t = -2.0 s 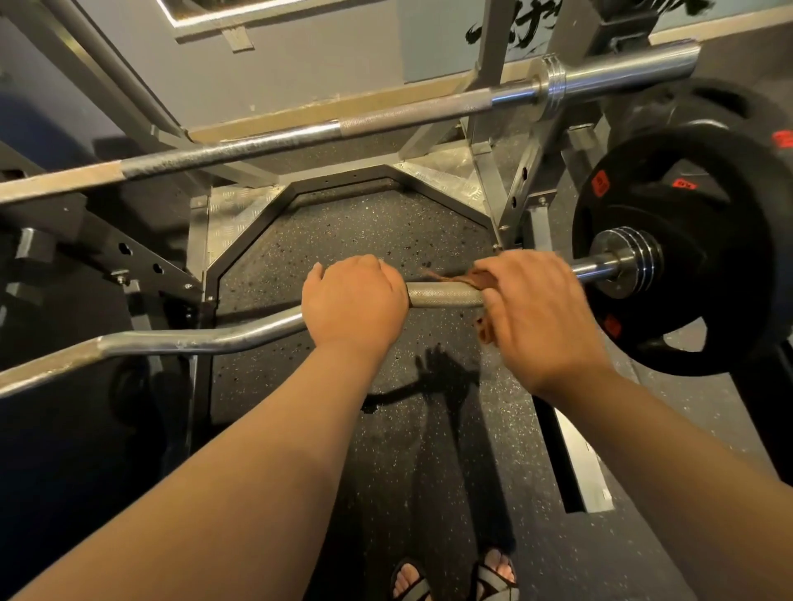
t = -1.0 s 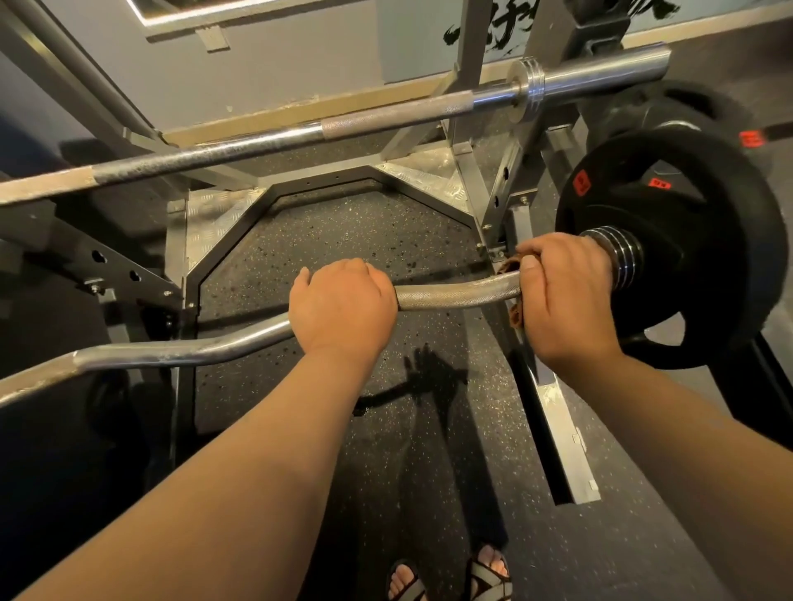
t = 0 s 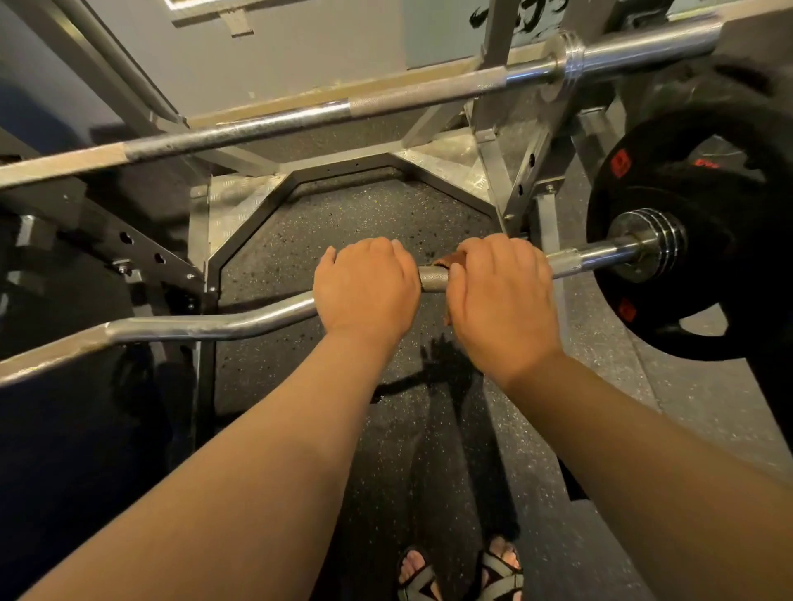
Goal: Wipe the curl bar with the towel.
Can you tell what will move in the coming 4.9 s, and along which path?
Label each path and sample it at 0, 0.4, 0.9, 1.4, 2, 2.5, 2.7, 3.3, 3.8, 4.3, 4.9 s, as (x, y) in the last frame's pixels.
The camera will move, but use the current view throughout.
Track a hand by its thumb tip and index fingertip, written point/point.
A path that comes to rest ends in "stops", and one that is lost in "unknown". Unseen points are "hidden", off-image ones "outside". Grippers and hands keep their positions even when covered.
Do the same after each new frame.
small reddish-brown towel: (477, 273) (474, 273) (419, 271) (417, 270) (394, 280) (380, 260) (409, 279) (380, 280) (373, 278) (373, 281) (353, 294)
left hand: (390, 241)/(395, 271) (303, 270)/(309, 296) (307, 272)/(307, 297) (306, 275)/(307, 291) (304, 277)/(305, 296) (304, 272)/(307, 294) (306, 278)/(305, 286) (305, 275)/(306, 288) (303, 279)/(306, 289) (304, 280)/(304, 290) (301, 272)/(304, 290)
right hand: (459, 265)/(467, 264) (461, 267)/(471, 269) (399, 267)/(409, 267) (399, 300)/(404, 253) (387, 290)/(377, 265) (361, 310)/(341, 280) (396, 281)/(397, 269) (364, 268)/(373, 269) (361, 257)/(371, 272) (356, 264)/(369, 269) (346, 285)/(348, 277)

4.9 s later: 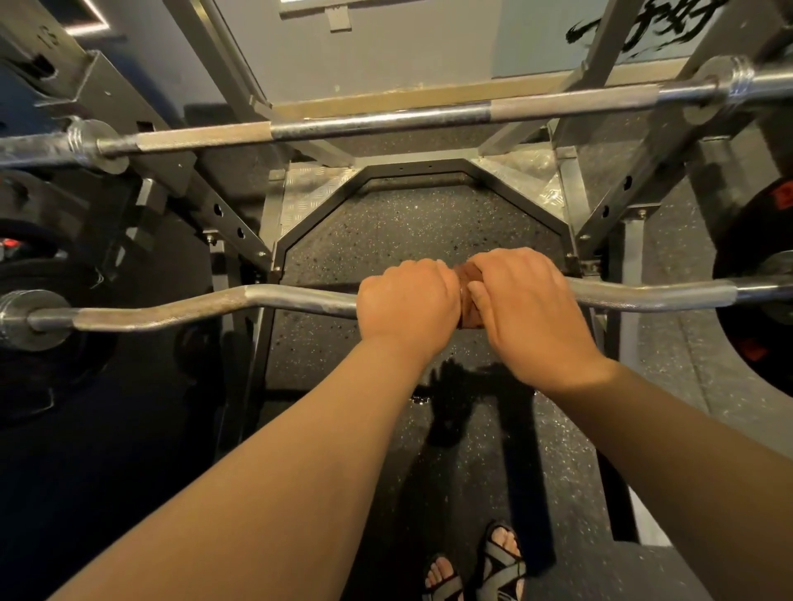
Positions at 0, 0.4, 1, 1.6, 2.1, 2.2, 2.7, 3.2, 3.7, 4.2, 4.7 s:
small reddish-brown towel: (484, 292) (482, 286) (437, 292) (423, 309) (427, 284) (409, 289) (341, 293) (310, 289) (334, 290) (293, 288) (238, 291)
left hand: (435, 264)/(429, 281) (369, 265)/(366, 294) (370, 267)/(367, 300) (368, 266)/(365, 291) (436, 275)/(441, 257) (431, 279)/(433, 267) (346, 291)/(347, 280) (327, 284)/(336, 278) (338, 287)/(348, 287) (298, 284)/(311, 283) (232, 301)/(237, 284)
right hand: (481, 283)/(479, 275) (475, 271)/(468, 277) (414, 297)/(410, 290) (432, 284)/(422, 268) (436, 295)/(432, 259) (437, 283)/(433, 236) (424, 275)/(430, 246) (423, 278)/(431, 254) (394, 277)/(408, 272) (376, 277)/(389, 296) (333, 283)/(351, 303)

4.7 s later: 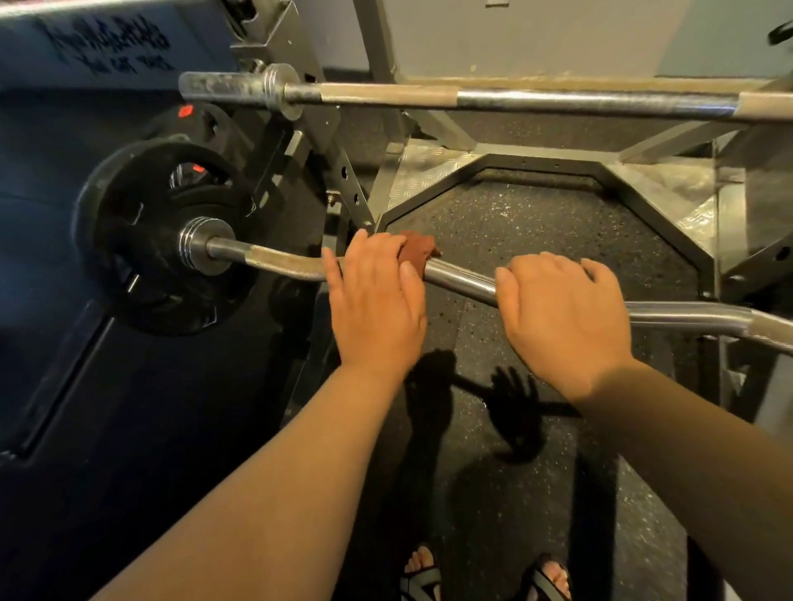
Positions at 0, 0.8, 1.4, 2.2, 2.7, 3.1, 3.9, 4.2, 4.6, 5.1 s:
small reddish-brown towel: (404, 255) (405, 252) (357, 251) (353, 251) (312, 252) (316, 251) (263, 245) (250, 240) (242, 231) (244, 233)
left hand: (402, 265)/(400, 248) (410, 267)/(415, 246) (366, 259)/(366, 243) (349, 270)/(348, 239) (310, 268)/(309, 240) (320, 267)/(320, 234) (282, 262)/(284, 234) (251, 255)/(242, 221) (259, 266)/(239, 230) (267, 273)/(237, 228)
right hand: (508, 269)/(513, 294) (513, 263)/(516, 298) (453, 245)/(465, 267) (441, 245)/(454, 263) (394, 245)/(410, 249) (388, 235)/(409, 250) (346, 221)/(378, 249) (361, 225)/(382, 255) (362, 225)/(375, 256) (370, 232)/(380, 258)

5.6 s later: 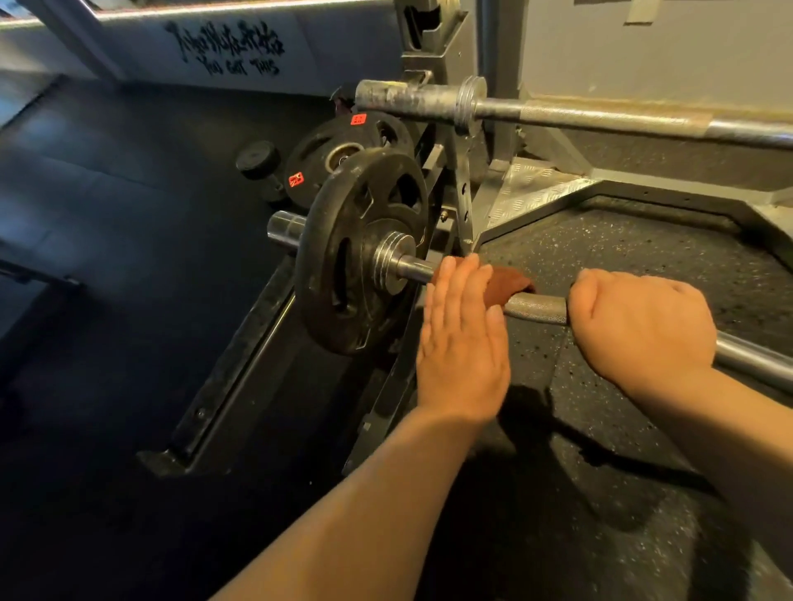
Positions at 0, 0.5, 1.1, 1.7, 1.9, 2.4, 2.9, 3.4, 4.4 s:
small reddish-brown towel: (491, 286) (483, 278) (512, 293) (565, 306) (580, 308) (587, 312) (591, 306) (661, 320) (697, 326)
left hand: (488, 306)/(474, 262) (467, 293)/(459, 253) (536, 279)/(532, 285) (586, 316)/(585, 283) (614, 305)/(599, 292) (600, 288)/(580, 297) (626, 308)/(604, 297) (687, 337)/(683, 304) (736, 321)/(722, 322)
right hand: (599, 281)/(605, 311) (589, 283)/(595, 310) (591, 284)/(596, 302) (662, 290)/(651, 297) (665, 289)/(657, 309) (662, 295)/(657, 302) (675, 304)/(664, 300) (764, 327)/(739, 334) outside

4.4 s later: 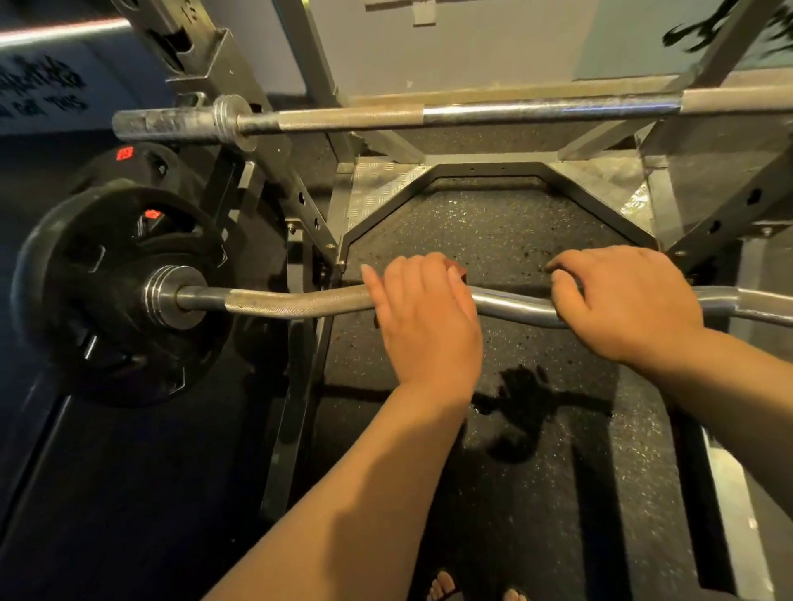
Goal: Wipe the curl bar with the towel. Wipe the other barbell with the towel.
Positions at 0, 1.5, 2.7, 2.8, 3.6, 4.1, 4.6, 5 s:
small reddish-brown towel: (434, 280) (523, 291) (757, 296) (790, 302) outside outside outside hidden
left hand: (451, 269)/(453, 272) (549, 296)/(545, 282) (787, 308)/(762, 276) outside outside outside unknown
right hand: (553, 270)/(558, 284) (651, 259)/(655, 273) outside/(789, 264) outside outside outside outside unknown

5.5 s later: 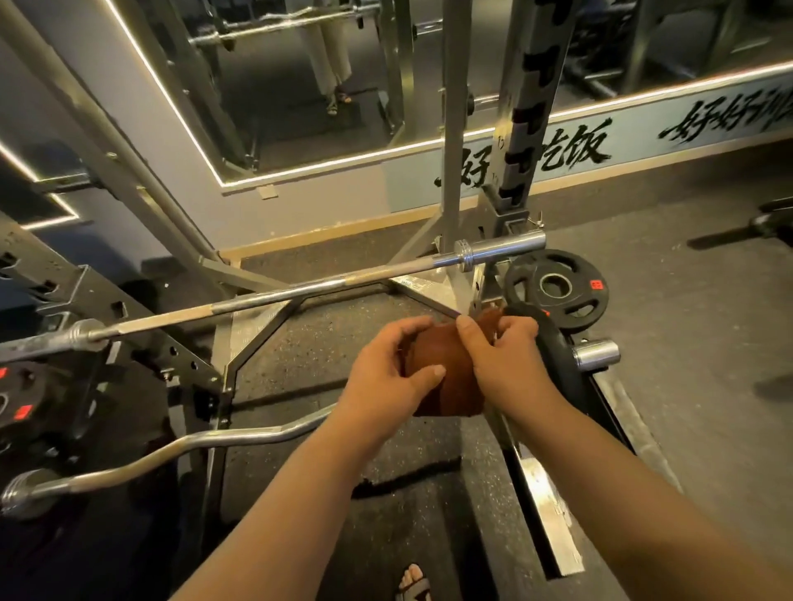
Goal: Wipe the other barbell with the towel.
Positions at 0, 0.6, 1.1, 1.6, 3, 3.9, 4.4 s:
small reddish-brown towel: (449, 366) (453, 291) (504, 246) (479, 238) (490, 240) (493, 236) (505, 233)
left hand: (440, 366)/(430, 313) (443, 287)/(442, 253) (452, 267)/(455, 253) (467, 247)/(472, 234) (469, 237)/(467, 240) (464, 234)/(462, 244) (463, 233)/(461, 246)
right hand: (462, 315)/(492, 313) (453, 302)/(469, 300) (510, 236)/(521, 235) (476, 249)/(475, 227) (480, 253)/(475, 232) (490, 247)/(489, 230) (507, 243)/(507, 226)

